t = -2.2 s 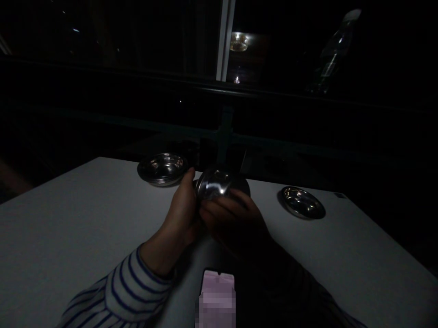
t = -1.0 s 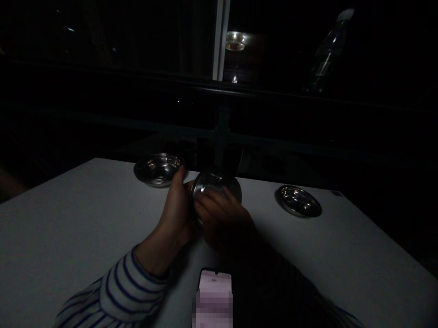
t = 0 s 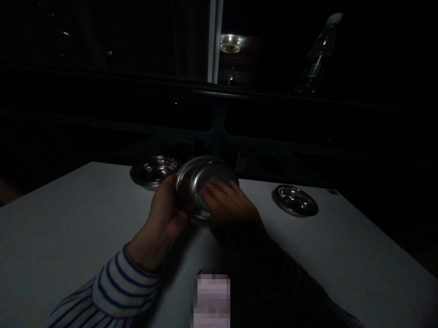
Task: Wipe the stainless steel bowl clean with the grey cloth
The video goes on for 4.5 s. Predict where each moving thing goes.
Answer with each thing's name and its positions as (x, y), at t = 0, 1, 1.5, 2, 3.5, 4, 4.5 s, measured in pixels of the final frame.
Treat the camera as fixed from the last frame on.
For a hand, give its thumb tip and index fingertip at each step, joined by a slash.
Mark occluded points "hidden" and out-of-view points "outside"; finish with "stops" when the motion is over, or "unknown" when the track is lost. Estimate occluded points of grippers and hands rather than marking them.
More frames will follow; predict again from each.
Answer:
stainless steel bowl: (206, 190) (214, 199) (214, 204) (212, 207) (217, 209) (216, 196) (213, 207)
grey cloth: (216, 183) (233, 183) (210, 200) hidden hidden hidden (214, 202)
left hand: (187, 178)/(191, 175) (198, 179)/(202, 179) (201, 183)/(208, 184) (196, 179)/(208, 188) (195, 180)/(211, 193) (192, 178)/(208, 180) (195, 177)/(210, 187)
right hand: (213, 212)/(204, 191) (234, 192)/(231, 168) (212, 211)/(205, 189) (215, 207)/(207, 188) (237, 190)/(226, 178) (200, 224)/(189, 205) (222, 201)/(213, 186)

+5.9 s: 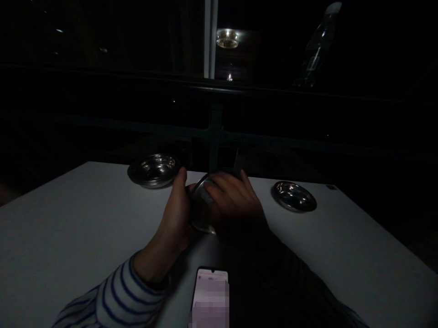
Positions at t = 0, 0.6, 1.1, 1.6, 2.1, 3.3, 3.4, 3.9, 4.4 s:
stainless steel bowl: (208, 203) (211, 192) (208, 180) (203, 180) hidden (207, 203) (206, 203) (206, 191) hidden
grey cloth: hidden (236, 192) (244, 185) (229, 186) hidden hidden hidden (204, 190) (207, 197)
left hand: (187, 171)/(206, 181) (187, 170)/(198, 170) (183, 168)/(192, 157) (180, 170)/(192, 154) unknown
right hand: (211, 205)/(203, 187) (243, 182)/(232, 161) (247, 187)/(247, 155) (229, 201)/(233, 167) (211, 212)/(202, 189) (207, 205)/(201, 189) (207, 206)/(200, 190) (198, 225)/(189, 205) (201, 230)/(184, 212)

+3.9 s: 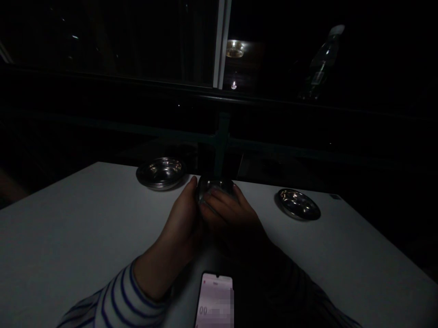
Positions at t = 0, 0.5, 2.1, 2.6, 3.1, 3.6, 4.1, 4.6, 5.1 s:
stainless steel bowl: (216, 196) hidden (223, 208) (221, 198) (216, 184) (209, 181) (213, 183) (222, 198) (211, 181)
grey cloth: (214, 195) (217, 202) (237, 192) (250, 198) (254, 195) (236, 204) (213, 193) (215, 205) (222, 200)
right hand: (208, 229)/(199, 208) (210, 233)/(195, 215) (242, 199)/(233, 179) (261, 189)/(249, 168) (262, 191)/(256, 163) (236, 206)/(249, 172) (214, 222)/(205, 200) (215, 215)/(210, 193) (218, 225)/(206, 208)

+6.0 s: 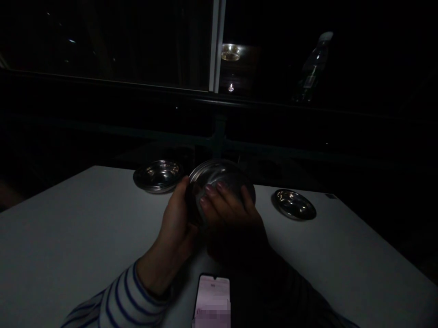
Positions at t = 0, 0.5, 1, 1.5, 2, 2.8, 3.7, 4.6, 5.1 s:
stainless steel bowl: (220, 190) (223, 204) (219, 199) (220, 207) (213, 192) (219, 207) (217, 188) (211, 184) (218, 195)
grey cloth: (216, 190) (246, 198) (242, 200) (238, 201) (213, 206) (240, 199) hidden (224, 199) (251, 198)
left hand: (194, 181)/(202, 179) (203, 181)/(214, 182) (195, 181)/(213, 188) (195, 182)/(216, 194) (184, 175)/(199, 184) (202, 178)/(214, 185) (192, 180)/(210, 174) (184, 179)/(197, 164) (195, 179)/(203, 177)
right hand: (207, 225)/(199, 201) (250, 194)/(244, 166) (205, 225)/(198, 201) (244, 194)/(233, 177) (201, 234)/(187, 217) (247, 195)/(235, 176) (207, 228)/(196, 208) (219, 227)/(209, 211) (256, 192)/(251, 166)

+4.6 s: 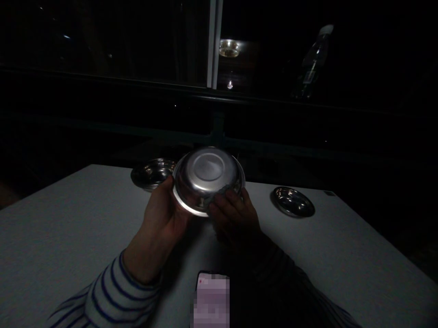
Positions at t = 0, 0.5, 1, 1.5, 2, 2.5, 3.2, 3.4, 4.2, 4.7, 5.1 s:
stainless steel bowl: (209, 181) (216, 192) (219, 193) (219, 200) (216, 197) (218, 210) (204, 185) (205, 186) (208, 187) (219, 200) (226, 210)
grey cloth: (222, 197) (249, 195) (208, 190) (241, 199) (236, 200) (231, 201) (217, 193) (209, 192) (243, 197) (268, 225) (274, 228)
left hand: (181, 176)/(195, 161) (192, 176)/(201, 174) (196, 181)/(204, 181) (198, 179)/(208, 182) (191, 179)/(209, 186) (200, 179)/(218, 194) (183, 177)/(195, 165) unknown
right hand: (217, 224)/(207, 209) (254, 189)/(249, 163) (203, 224)/(191, 201) (246, 188)/(240, 169) (201, 227)/(191, 207) (235, 194)/(223, 180) (212, 213)/(214, 184) (203, 220)/(195, 199) (251, 182)/(245, 170) (273, 212)/(265, 204) (281, 217)/(273, 209)

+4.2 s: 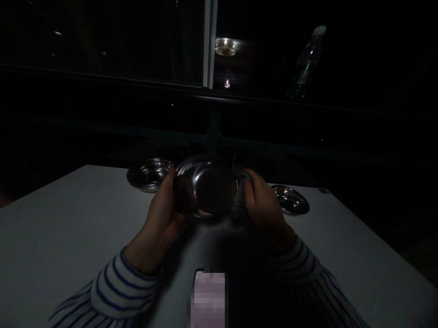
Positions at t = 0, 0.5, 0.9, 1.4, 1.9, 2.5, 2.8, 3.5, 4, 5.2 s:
stainless steel bowl: (205, 187) (214, 200) (222, 209) (228, 221) (232, 233) stops
grey cloth: (239, 196) (264, 223) (270, 226) (272, 228) (267, 230) (253, 210) (248, 209) (246, 213) (240, 197) (264, 207)
left hand: (183, 172)/(189, 170) (204, 177)/(209, 189) (220, 193)/(219, 212) unknown
right hand: (246, 181)/(241, 169) (268, 211)/(261, 203) (276, 215)/(269, 208) (281, 212)/(273, 206) (275, 216)/(264, 205) (263, 203)/(254, 187) (255, 209)/(253, 182) (270, 191)/(266, 176) (244, 220)/(233, 201) (306, 179)/(293, 174)

